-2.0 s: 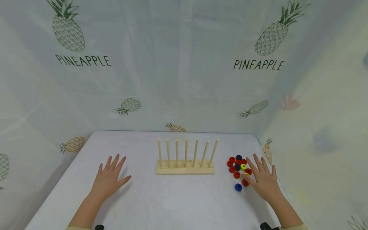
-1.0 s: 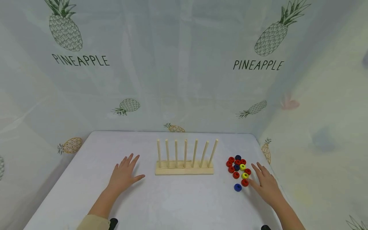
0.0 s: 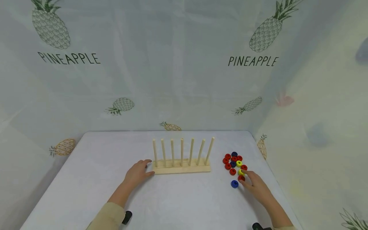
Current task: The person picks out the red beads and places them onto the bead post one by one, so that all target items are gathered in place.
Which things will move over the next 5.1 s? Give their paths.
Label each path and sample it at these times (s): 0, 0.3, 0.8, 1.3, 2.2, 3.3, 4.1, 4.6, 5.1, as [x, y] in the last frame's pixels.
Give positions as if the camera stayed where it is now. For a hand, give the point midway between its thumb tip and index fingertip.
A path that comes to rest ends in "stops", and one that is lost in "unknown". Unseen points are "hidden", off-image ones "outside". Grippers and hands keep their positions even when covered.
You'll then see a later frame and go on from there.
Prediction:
red bead: [241, 179] [241, 179] [242, 179] [242, 179] [242, 178] [230, 171] [218, 164] [211, 158] [201, 150]
right hand: [242, 179] [242, 181] [243, 183] [244, 183] [243, 182] [231, 172] [220, 166] [211, 160] [201, 153]

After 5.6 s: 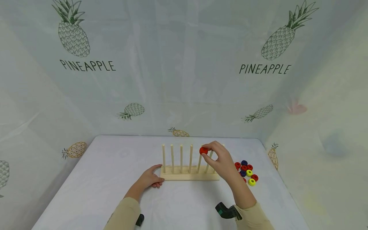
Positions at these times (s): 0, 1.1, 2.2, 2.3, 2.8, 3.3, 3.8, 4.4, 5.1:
red bead: [204, 151] [197, 144] [193, 143] [193, 143] [192, 143] [192, 143] [192, 144] [191, 145] [190, 171]
right hand: [203, 153] [196, 146] [194, 146] [194, 146] [194, 146] [194, 146] [193, 148] stops

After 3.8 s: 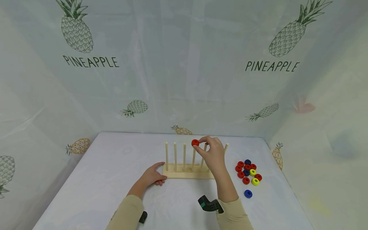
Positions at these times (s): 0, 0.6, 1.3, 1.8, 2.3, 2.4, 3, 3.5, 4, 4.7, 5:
red bead: [195, 143] [195, 144] [192, 170] stops
right hand: [197, 146] [197, 148] [197, 148] [197, 147] [200, 148] [201, 150] [211, 159] [223, 165] [233, 170] [243, 178] [247, 181]

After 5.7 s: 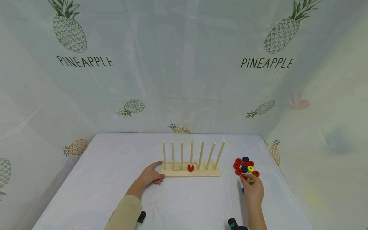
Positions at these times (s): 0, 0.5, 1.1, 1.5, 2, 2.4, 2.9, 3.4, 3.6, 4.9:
red bead: [244, 177] [244, 177] [244, 177] [243, 175] [240, 173] [237, 171] [231, 168] [224, 165] [222, 163] [202, 150]
right hand: [246, 179] [246, 179] [245, 180] [246, 179] [241, 174] [237, 171] [231, 168] [225, 165] [223, 164] [202, 151]

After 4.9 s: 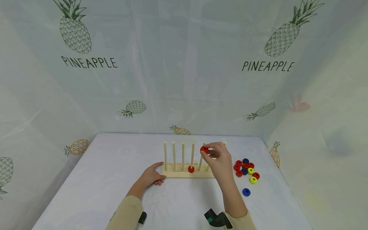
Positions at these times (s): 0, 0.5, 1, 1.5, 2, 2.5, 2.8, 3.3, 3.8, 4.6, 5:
red bead: [204, 150] [198, 147] [196, 144] [194, 143] [195, 142] [194, 142] [194, 142] [193, 143] [191, 167] stops
right hand: [203, 151] [197, 149] [195, 146] [193, 144] [194, 143] [193, 143] [193, 144] [193, 145] [193, 145] [200, 149] [205, 154]

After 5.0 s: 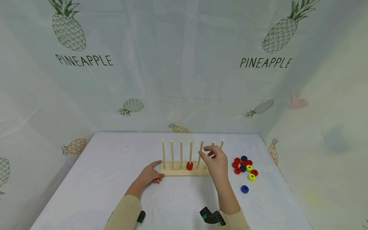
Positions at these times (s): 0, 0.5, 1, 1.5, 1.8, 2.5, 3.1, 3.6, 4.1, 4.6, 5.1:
right hand: [202, 153] [209, 157] [217, 161] [225, 166] [230, 169] [236, 173] [236, 174] [237, 173] [238, 173] [238, 173] [234, 171]

